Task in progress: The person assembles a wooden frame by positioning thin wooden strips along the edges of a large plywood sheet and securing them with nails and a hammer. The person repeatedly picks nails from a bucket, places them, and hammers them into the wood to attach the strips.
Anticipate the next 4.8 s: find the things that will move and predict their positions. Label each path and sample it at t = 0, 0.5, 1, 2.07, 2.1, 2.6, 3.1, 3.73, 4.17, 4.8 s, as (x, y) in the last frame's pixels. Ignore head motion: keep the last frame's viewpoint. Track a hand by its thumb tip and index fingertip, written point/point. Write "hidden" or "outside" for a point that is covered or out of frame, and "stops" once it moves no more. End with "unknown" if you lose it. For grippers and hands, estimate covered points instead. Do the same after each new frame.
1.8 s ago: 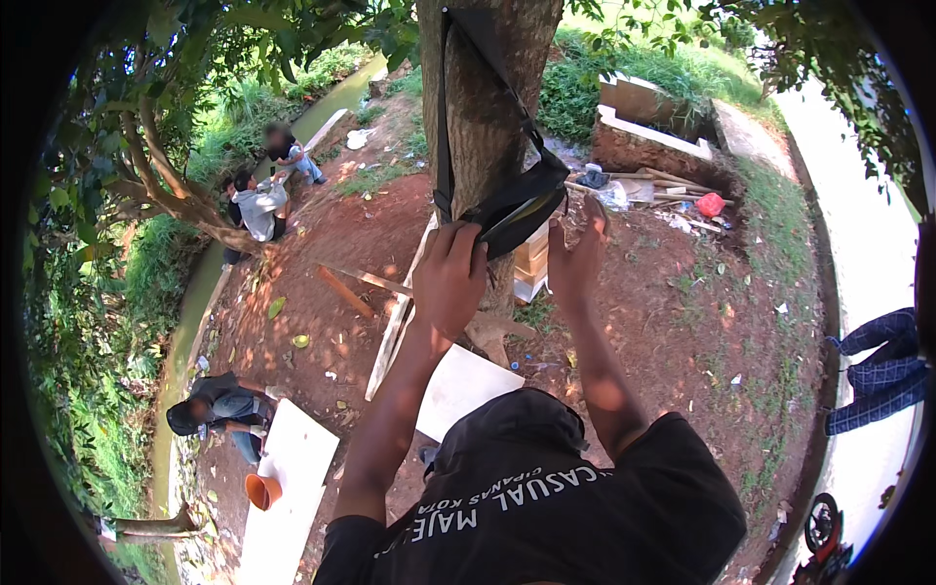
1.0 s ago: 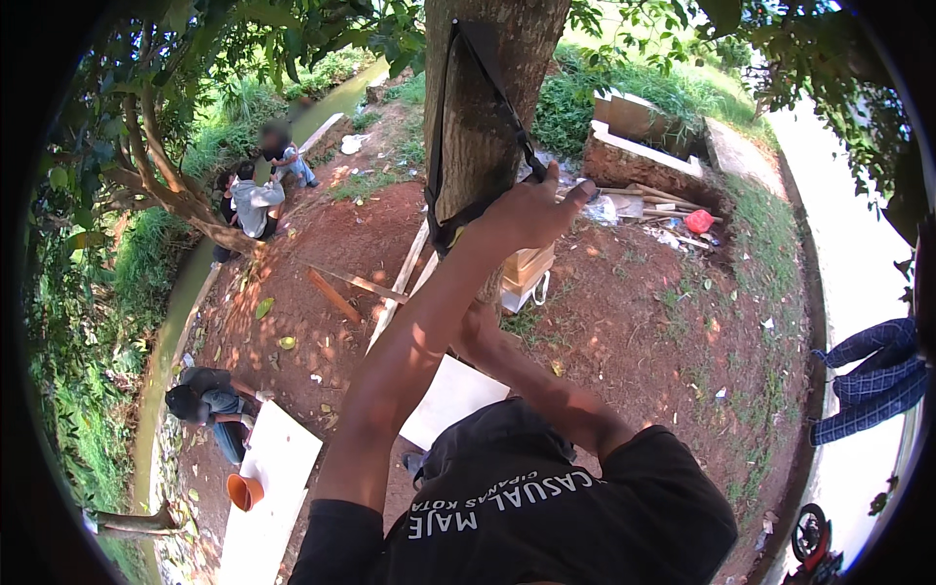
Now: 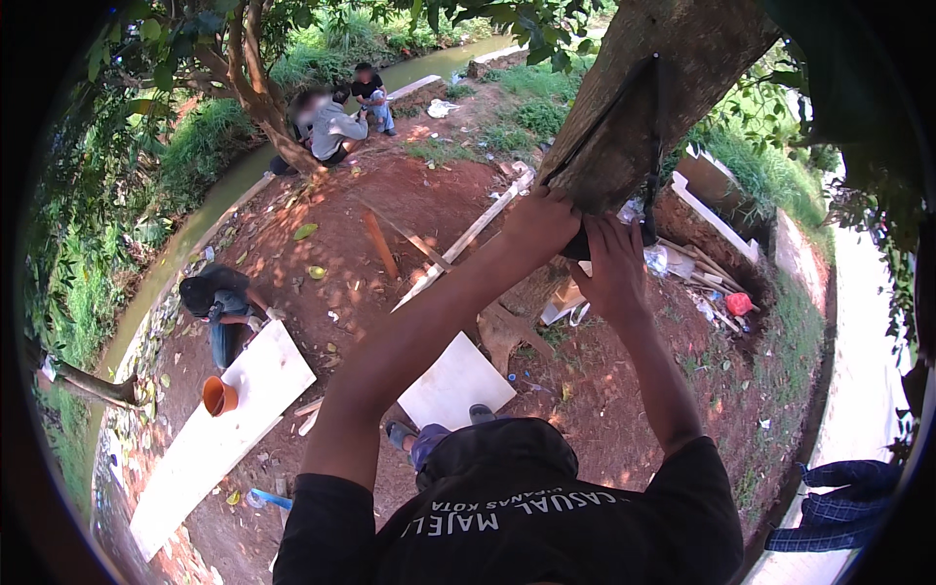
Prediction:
left hand: (551, 231)/(564, 218) (540, 226)/(546, 217) (455, 306)/(459, 280) (407, 564)/(412, 563) (403, 564)/(408, 562) (381, 569)/(386, 566) (401, 568)/(405, 565) (351, 560)/(358, 558) (313, 555)/(321, 556) (320, 549)/(327, 549)
right hand: (582, 255)/(588, 218) (616, 245)/(619, 215) (548, 289)/(550, 266) (345, 494)/(341, 479) (344, 501)/(341, 487) (339, 511)/(336, 498) (338, 506)/(335, 494) (359, 463)/(365, 456) (396, 425)/(410, 424) (385, 438)/(393, 438)

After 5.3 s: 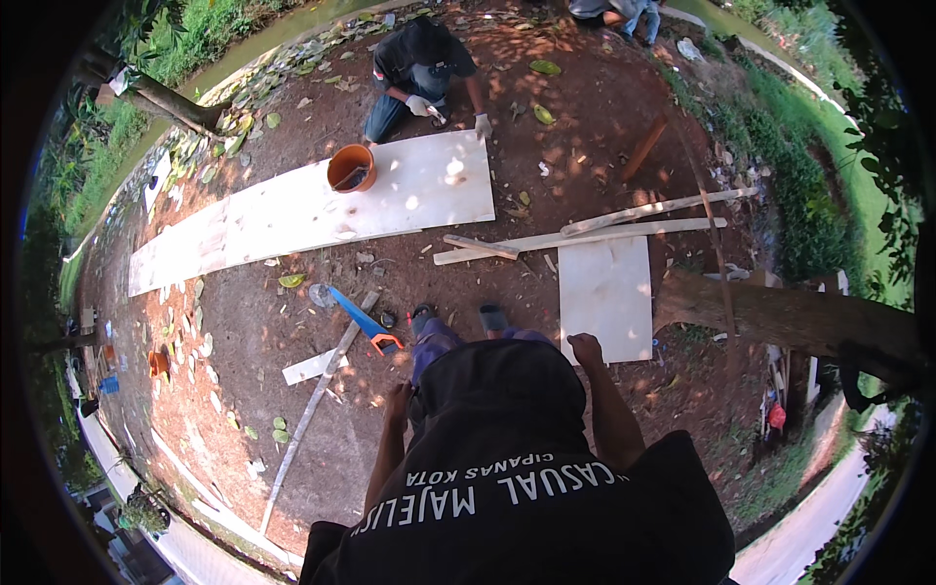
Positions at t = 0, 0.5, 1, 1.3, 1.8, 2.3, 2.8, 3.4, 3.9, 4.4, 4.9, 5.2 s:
left hand: (411, 383)/(413, 387) (415, 369)/(424, 381) (425, 376)/(428, 389) (423, 385)/(429, 394) (428, 404)/(439, 407) (432, 411)/(443, 408) (427, 414)/(437, 410) (417, 403)/(427, 398) (407, 378)/(417, 382) (424, 370)/(422, 383) (406, 387)/(407, 391) (391, 390)/(396, 398)
right hand: (567, 337)/(572, 342) (574, 344)/(578, 350) (574, 336)/(575, 342) (571, 340)/(575, 346) (570, 342)/(576, 343) (560, 307)/(566, 308) (562, 342)/(569, 346) (558, 336)/(564, 343) (564, 336)/(568, 338) (554, 329)/(558, 334) (525, 322)/(531, 326) (514, 352)/(531, 359)

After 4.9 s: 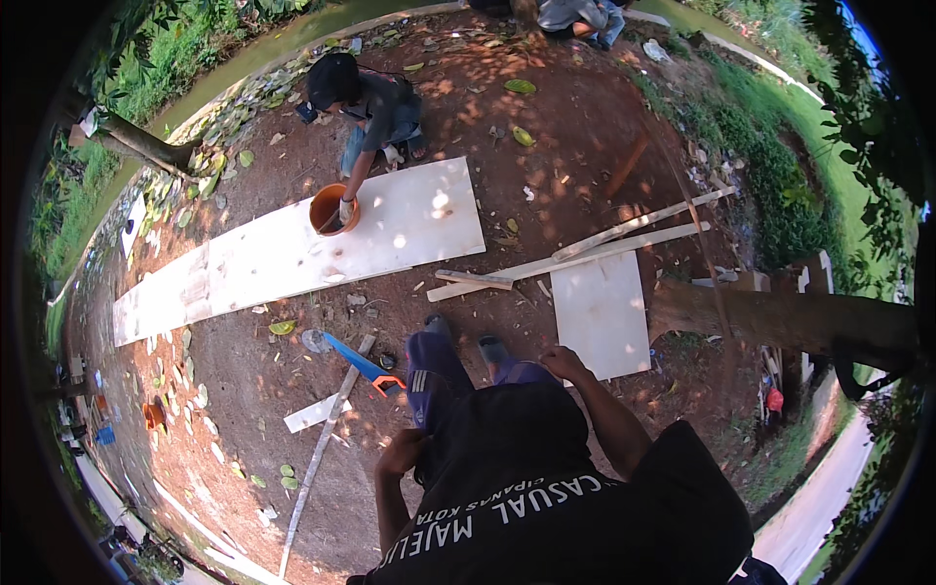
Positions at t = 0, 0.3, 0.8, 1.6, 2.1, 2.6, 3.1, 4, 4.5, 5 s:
short weathered wooden batten: (474, 279) (474, 279) (474, 279) (474, 276) (484, 284) (523, 292) (522, 304) (487, 283) (459, 270) (461, 277)
long pale wooden strip: (578, 257) (578, 257) (578, 257) (578, 257) (563, 263) (561, 262) (557, 251) (537, 254) (525, 254) (525, 254)
left hand: (429, 439)/(430, 441) (414, 443)/(420, 450) (394, 361)/(395, 368) (425, 287)/(421, 282) (462, 300)/(460, 290) (454, 296)/(453, 278) (450, 273)/(450, 263) (444, 283)/(443, 280) (444, 278)/(440, 271) (433, 271)/(429, 264)
right hand: (537, 358)/(542, 360) (528, 389)/(544, 392) (497, 423)/(505, 432) (514, 298)/(510, 280) (507, 298)/(510, 286) (546, 321)/(554, 305) (548, 331)/(554, 315) (525, 299)/(525, 284) (497, 287)/(497, 270) (500, 295)/(499, 285)

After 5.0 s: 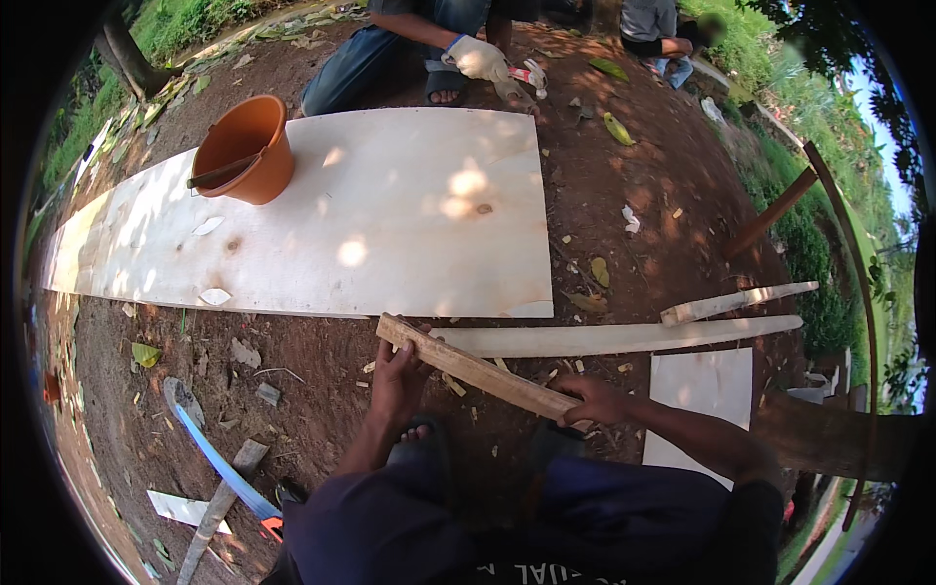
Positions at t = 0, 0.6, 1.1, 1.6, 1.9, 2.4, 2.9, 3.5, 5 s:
short weathered wooden batten: (480, 373) (497, 345) (499, 336) (504, 333) (509, 336) (491, 330) (481, 336) (474, 329) (465, 327)
long pale wooden strip: (622, 338) (622, 338) (622, 338) (625, 340) (598, 351) (608, 349) stops
left hand: (408, 342)/(402, 320) (426, 332)/(419, 332) (423, 345)/(423, 338) (393, 344)/(376, 324) (408, 360)/(392, 347) (407, 339)/(397, 329) (397, 335)/(384, 329) (393, 326)/(382, 318) (378, 328)/(372, 324)
right hand: (561, 424)/(551, 395) (582, 377)/(586, 346) (592, 355)/(593, 327) (587, 354)/(587, 322) (589, 351)/(591, 319) (576, 346)/(582, 314) (572, 336)/(569, 319) (570, 332)/(570, 308) (553, 331)/(547, 318)

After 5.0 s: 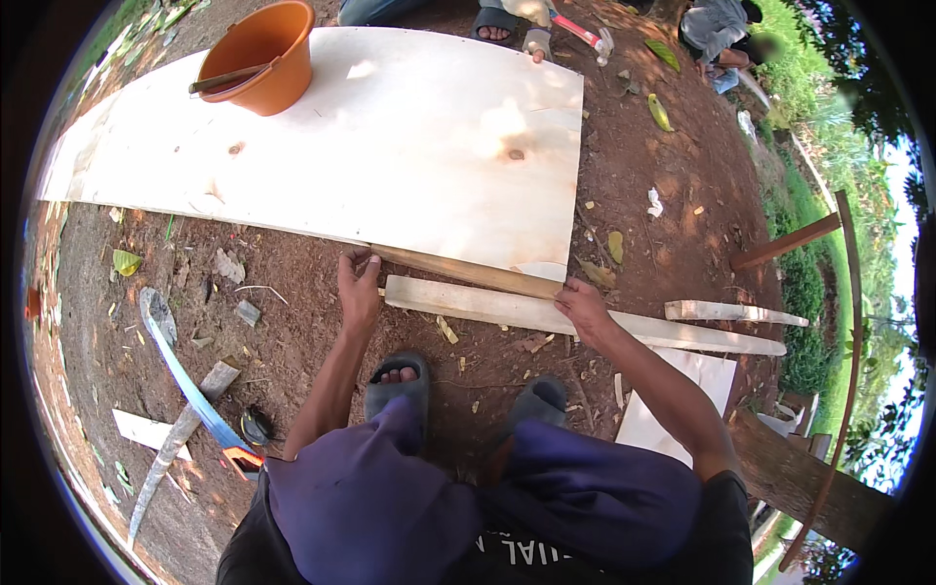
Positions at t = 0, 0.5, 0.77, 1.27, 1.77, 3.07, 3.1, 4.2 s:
short weathered wooden batten: (468, 272) (466, 270) (465, 268) (464, 266) (467, 270) (450, 266) (450, 267) (463, 269)
left hand: (376, 258)/(370, 252) (371, 257)/(366, 255) (372, 256)/(369, 252) (371, 255)/(369, 251) (373, 253)/(370, 251) (345, 246)/(341, 246) (343, 247)/(339, 247) (365, 261)/(360, 251)
right hand: (555, 295)/(551, 281) (555, 302)/(554, 280) (558, 296)/(562, 275) (561, 289)/(565, 271) (558, 290)/(561, 279) (542, 275)/(544, 269) (541, 277)/(543, 270) (554, 279)/(555, 272)

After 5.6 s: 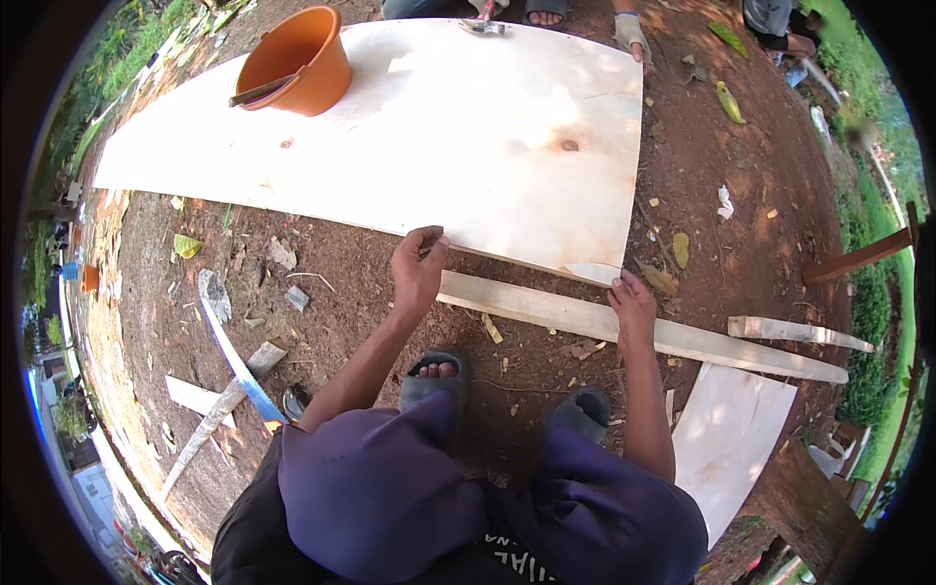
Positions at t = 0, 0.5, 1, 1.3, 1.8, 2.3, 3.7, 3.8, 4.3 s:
short weathered wooden batten: (526, 265) (522, 259) (527, 259) (500, 252) (526, 256) (525, 255) (520, 252) stops
orange bucket of nails: (294, 63) (288, 68) (282, 185) (302, 273) (344, 269) stops
wooden-handled hammer: (266, 89) (266, 89) (266, 89) (266, 89) (331, 275) (476, 340) (538, 299) stops
left hand: (444, 239)/(439, 230) (302, 96)/(289, 71) (309, 245)/(306, 244) (337, 343)/(334, 334) (298, 291)/(297, 277) (407, 393)/(420, 367) (384, 280)/(392, 270) stops
right hand: (615, 279)/(617, 270) (619, 279)/(623, 270) (627, 279)/(628, 269) (628, 278)/(631, 267) stops

